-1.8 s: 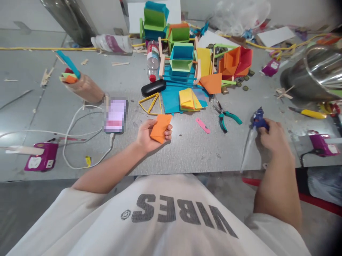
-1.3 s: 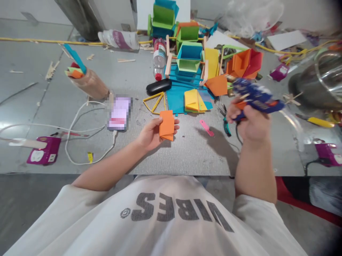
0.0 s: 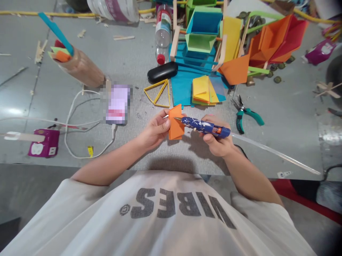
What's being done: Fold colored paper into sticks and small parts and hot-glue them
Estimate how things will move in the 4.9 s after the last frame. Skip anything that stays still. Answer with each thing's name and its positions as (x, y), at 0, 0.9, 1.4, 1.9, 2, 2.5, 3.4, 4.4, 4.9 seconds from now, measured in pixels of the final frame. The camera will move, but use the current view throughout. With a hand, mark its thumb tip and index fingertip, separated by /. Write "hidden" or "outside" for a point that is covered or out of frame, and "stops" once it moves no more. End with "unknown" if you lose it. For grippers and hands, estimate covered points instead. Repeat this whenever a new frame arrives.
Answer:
orange folded paper piece: (176, 122) (170, 116) (174, 120) (172, 118) (172, 117) (168, 114) (179, 127) (179, 128) (177, 124)
blue hot glue gun: (206, 127) (205, 135) (211, 129) (206, 131) (206, 131) (202, 136) (213, 130) (216, 128) (218, 126)
left hand: (173, 121)/(174, 115) (165, 114)/(171, 106) (172, 121)/(175, 110) (171, 120)/(176, 109) (170, 119)/(175, 108) (165, 116)/(171, 105) (174, 129)/(176, 121) (175, 131)/(176, 121) (172, 126)/(177, 118)
right hand: (203, 139)/(201, 138) (204, 149)/(198, 142) (209, 141)/(202, 138) (200, 142)/(206, 141) (200, 143)/(207, 141) (197, 149)/(203, 144) (216, 146)/(204, 140) (216, 141)/(210, 139) (218, 141)/(205, 132)

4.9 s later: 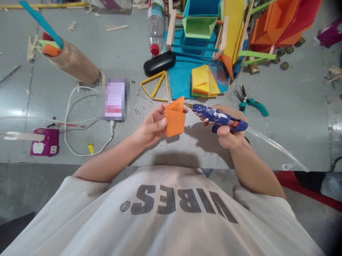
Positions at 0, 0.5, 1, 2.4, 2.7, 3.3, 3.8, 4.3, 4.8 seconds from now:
orange folded paper piece: (175, 117) (175, 118) (174, 116) (162, 105) (159, 101) (164, 105) (163, 105) (160, 103) (160, 103)
blue hot glue gun: (219, 118) hidden hidden (208, 129) (208, 132) (200, 135) (204, 131) (206, 129) (245, 115)
left hand: (170, 119)/(175, 111) (168, 119)/(178, 109) (169, 117)/(177, 109) (150, 103)/(165, 90) (146, 93)/(158, 83) (156, 103)/(165, 94) (154, 102)/(165, 95) (152, 99)/(161, 88) (148, 94)/(161, 89)

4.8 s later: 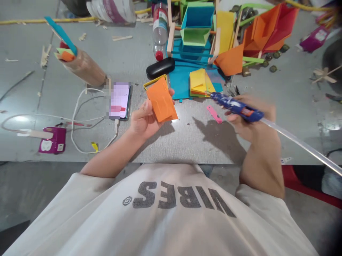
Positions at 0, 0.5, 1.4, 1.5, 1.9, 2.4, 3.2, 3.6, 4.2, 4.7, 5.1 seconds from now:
orange folded paper piece: (162, 100) (165, 104) (165, 105) (165, 105) (165, 105) (165, 104) (167, 106) (166, 106) (169, 108) stops
blue hot glue gun: (236, 107) (271, 114) stops
yellow folded paper piece: (198, 81) (198, 81) (197, 78) (197, 78) (197, 76) (208, 95) (197, 128) (204, 120) (192, 98) (193, 105) (189, 108)
left hand: (152, 91)/(162, 88) (157, 94)/(166, 86) (158, 96)/(168, 88) (158, 95)/(167, 88) (156, 93)/(167, 87) (156, 93)/(166, 87) (155, 93)/(167, 88) (160, 98)/(168, 91) (166, 115)/(165, 101) (163, 110)/(168, 102) (164, 106)/(175, 104)
right hand: (226, 119)/(227, 114) (275, 126)/(279, 108) (201, 89)/(202, 93) (201, 89)/(202, 93) (199, 88)/(201, 91) (210, 108)/(211, 110) (195, 136)/(197, 134) (209, 115)/(213, 116) (201, 107)/(204, 107) (197, 108)/(200, 110) (192, 106)/(196, 112)

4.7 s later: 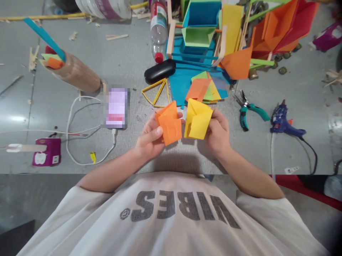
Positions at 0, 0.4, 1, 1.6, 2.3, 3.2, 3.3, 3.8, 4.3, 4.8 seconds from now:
orange folded paper piece: (169, 124) (171, 125) (169, 122) (175, 129) (177, 133) (179, 133) (179, 133) (167, 123) (178, 131) (187, 135)
yellow folded paper piece: (197, 119) (191, 123) (198, 120) (193, 130) (189, 132) (186, 132) (185, 133) (174, 129) (178, 134) (187, 142)
left hand: (164, 128)/(169, 115) (164, 124)/(176, 116) (166, 128)/(169, 113) (181, 150)/(164, 123) (184, 157)/(167, 126) (186, 158)/(174, 131) (185, 159)/(175, 132) (176, 143)/(171, 125) (172, 140)/(171, 132) (177, 144)/(172, 136)
right hand: (201, 119)/(204, 121) (195, 118)/(199, 122) (198, 125)/(197, 121) (182, 154)/(194, 137) (181, 157)/(191, 139) (178, 157)/(185, 136) (178, 158)/(185, 135) (181, 148)/(177, 131) (185, 138)/(187, 135) (195, 142)/(199, 136)

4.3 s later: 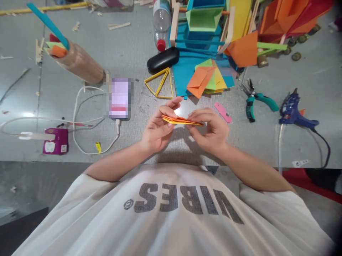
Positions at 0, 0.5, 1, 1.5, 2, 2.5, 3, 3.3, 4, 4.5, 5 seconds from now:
orange folded paper piece: (181, 119) (190, 122) (188, 118) (190, 125) (187, 126) (187, 121) (186, 122) (185, 123) (183, 124) (185, 121) (183, 115)
yellow folded paper piece: (181, 122) (190, 129) (189, 121) (191, 129) (187, 128) (187, 127) (185, 127) (185, 127) (183, 126) (185, 124) (183, 119)
left hand: (175, 126)/(174, 120) (180, 130)/(175, 123) (181, 127)/(175, 120) (186, 127)/(185, 124) (186, 133)/(185, 127) (182, 128)/(177, 125) (178, 127)/(178, 127) (179, 129)/(177, 129) (187, 130)/(185, 125) (183, 125)/(179, 124) (176, 121)/(170, 119)
right hand: (188, 126)/(191, 123) (198, 130)/(203, 122) (192, 129)/(197, 119) (193, 134)/(194, 126) (185, 135)/(189, 123) (191, 128)/(191, 120) (191, 128)/(189, 119) (192, 128)/(189, 121) (189, 131)/(191, 125) (188, 127)/(190, 123) (189, 120)/(187, 118)

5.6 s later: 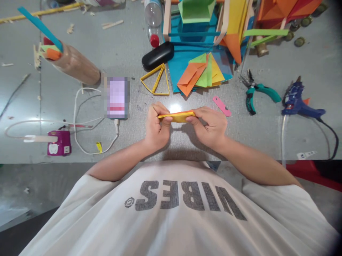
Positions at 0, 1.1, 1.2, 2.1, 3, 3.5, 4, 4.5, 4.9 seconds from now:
orange folded paper piece: (178, 112) hidden hidden hidden (184, 112) (181, 117) (183, 120) (180, 114) (176, 114)
yellow folded paper piece: (179, 117) (185, 98) (187, 96) (187, 100) (181, 117) (181, 120) (183, 121) (179, 125) (176, 128)
left hand: (172, 118)/(167, 117) (178, 109)/(173, 107) (180, 110)/(177, 106) (185, 115)/(180, 108) (182, 119)/(179, 109) (181, 120)/(178, 121) (178, 121)/(177, 122) (183, 126)/(180, 116) (173, 110)/(182, 104)
right hand: (187, 117)/(184, 119) (192, 106)/(195, 99) (188, 109)/(191, 101) (195, 97)/(202, 108) (185, 119)/(190, 124) (188, 122)/(189, 123) (216, 104)/(207, 113) (188, 114)/(189, 100) (177, 121)/(188, 114)

